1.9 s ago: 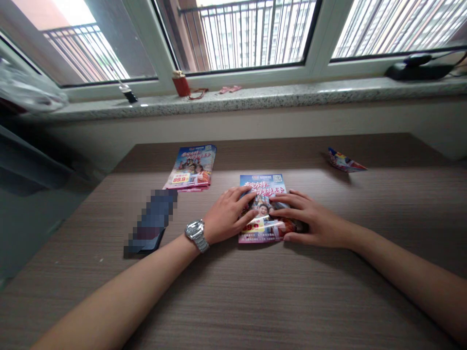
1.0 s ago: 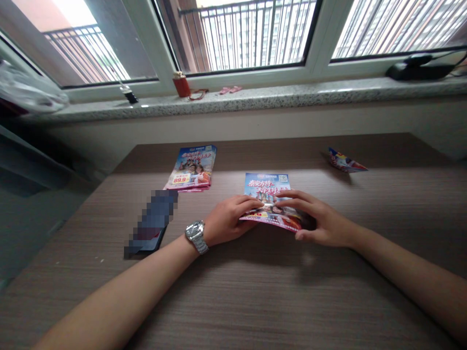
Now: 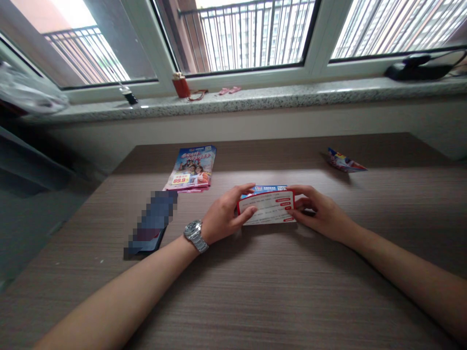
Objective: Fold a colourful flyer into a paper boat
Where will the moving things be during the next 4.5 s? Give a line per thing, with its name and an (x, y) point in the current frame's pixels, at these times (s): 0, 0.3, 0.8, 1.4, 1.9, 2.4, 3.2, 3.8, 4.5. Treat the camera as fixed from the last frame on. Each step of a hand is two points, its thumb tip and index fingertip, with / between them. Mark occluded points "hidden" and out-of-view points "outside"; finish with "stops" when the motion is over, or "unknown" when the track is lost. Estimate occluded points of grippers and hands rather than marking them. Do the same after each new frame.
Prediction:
colourful flyer with a white, red-bordered back: (266, 206) (267, 208) (271, 213) stops
left hand: (254, 210)/(256, 187) (255, 212)/(257, 189) (259, 217)/(263, 199) (258, 216)/(257, 196) (258, 214)/(254, 196) (260, 213)/(252, 200) stops
right hand: (292, 213)/(287, 193) (292, 214)/(287, 190) (293, 207)/(286, 195) (288, 213)/(280, 196) (287, 211)/(281, 197) (284, 207)/(284, 198) stops

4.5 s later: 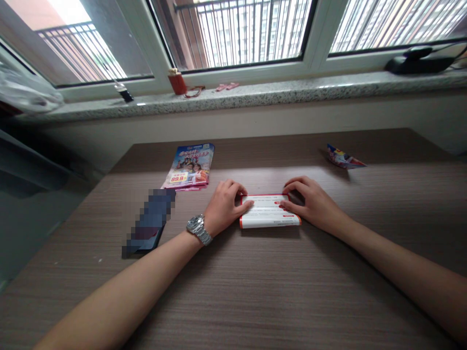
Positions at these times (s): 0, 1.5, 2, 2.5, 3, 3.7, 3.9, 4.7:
left hand: (252, 202)/(247, 197) (252, 202)/(246, 197) (252, 203)/(246, 197) (252, 203)/(246, 197) (252, 202)/(246, 196) (253, 204)/(260, 197) stops
right hand: (283, 202)/(285, 196) (283, 202)/(286, 196) (282, 202)/(285, 196) (283, 202)/(286, 196) (282, 202)/(286, 196) (283, 202)/(285, 196) (283, 202)/(285, 196) (281, 216)/(267, 200)

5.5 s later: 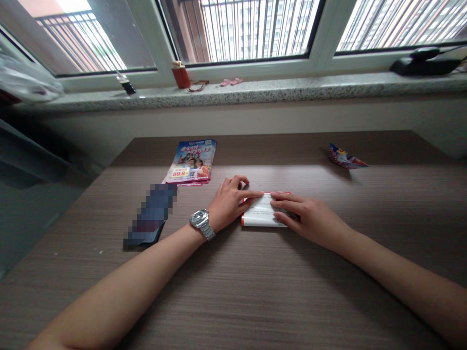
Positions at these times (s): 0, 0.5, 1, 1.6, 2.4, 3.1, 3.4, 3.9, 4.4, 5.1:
left hand: (255, 200)/(263, 194) (255, 200)/(263, 193) (256, 199)/(264, 193) (252, 195)/(262, 187) (266, 226)/(273, 197) (245, 229)/(259, 194) (259, 230)/(277, 218) (269, 244)/(281, 223) (270, 248)/(284, 226) (276, 254)/(287, 227)
right hand: (279, 215)/(270, 207) (277, 220)/(270, 206) (277, 224)/(271, 205) (276, 224)/(270, 205) (277, 224)/(270, 206) (278, 225)/(269, 206) (279, 223)/(269, 204) (285, 211)/(280, 202) (288, 211)/(278, 206) (286, 198)/(287, 200)

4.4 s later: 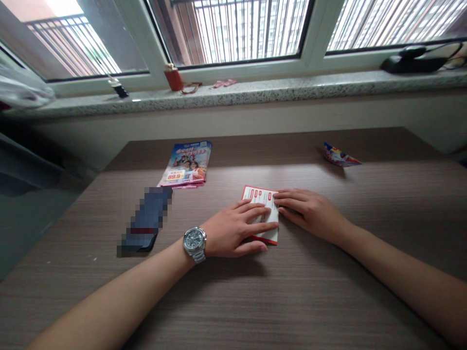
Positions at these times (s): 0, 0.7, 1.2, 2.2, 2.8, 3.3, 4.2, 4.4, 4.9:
left hand: (265, 249)/(279, 226) (271, 255)/(283, 228) (272, 254)/(284, 228) (268, 239)/(279, 218) (267, 237)/(280, 218) (266, 230)/(278, 214) (265, 210)/(269, 189) stops
right hand: (283, 211)/(274, 207) (281, 198)/(283, 200) (280, 192)/(284, 194) (281, 186)/(285, 189) (273, 184)/(276, 187) (273, 185)/(276, 186) (273, 185)/(277, 186) (273, 187)/(277, 188) (274, 198)/(277, 198)

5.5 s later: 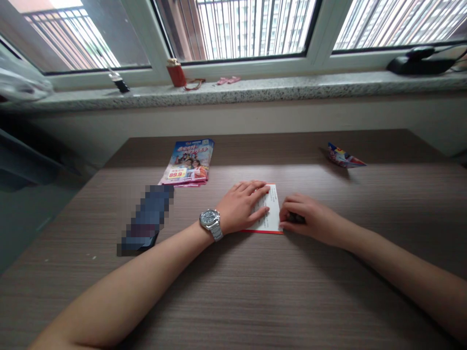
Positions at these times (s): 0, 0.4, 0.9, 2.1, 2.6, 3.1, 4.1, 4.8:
left hand: (269, 210)/(272, 189) (269, 210)/(272, 189) (267, 209)/(272, 189) (269, 215)/(272, 188) (269, 215)/(272, 189) (269, 216)/(271, 189) (269, 215)/(271, 189) (263, 202)/(271, 187)
right hand: (281, 224)/(284, 224) (283, 234)/(287, 233) (283, 214)/(284, 215) (287, 229)/(288, 231) (283, 219)/(285, 221) (278, 195)/(280, 196) (278, 184)/(281, 187) (283, 221)/(267, 209)

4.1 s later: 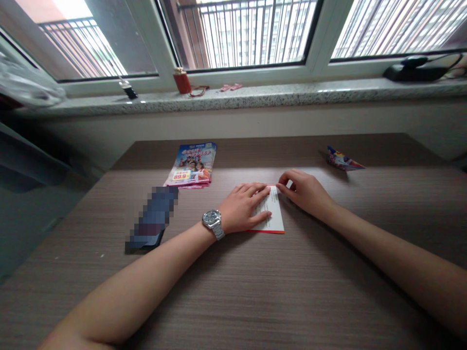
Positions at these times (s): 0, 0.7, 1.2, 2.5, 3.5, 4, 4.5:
colourful flyer with a white, red-bordered back: (266, 207) (265, 208) (271, 207) (270, 198) stops
left hand: (271, 215)/(272, 190) (265, 203)/(272, 189) (265, 208)/(275, 197) (273, 227)/(273, 199) (271, 224)/(274, 202) (269, 219)/(273, 203) (270, 224)/(272, 205)
right hand: (279, 186)/(282, 188) (284, 221)/(269, 209) (294, 216)/(276, 206) (291, 215)/(279, 204) (289, 218)/(278, 207) (289, 221)/(280, 208) (292, 214)/(281, 209)

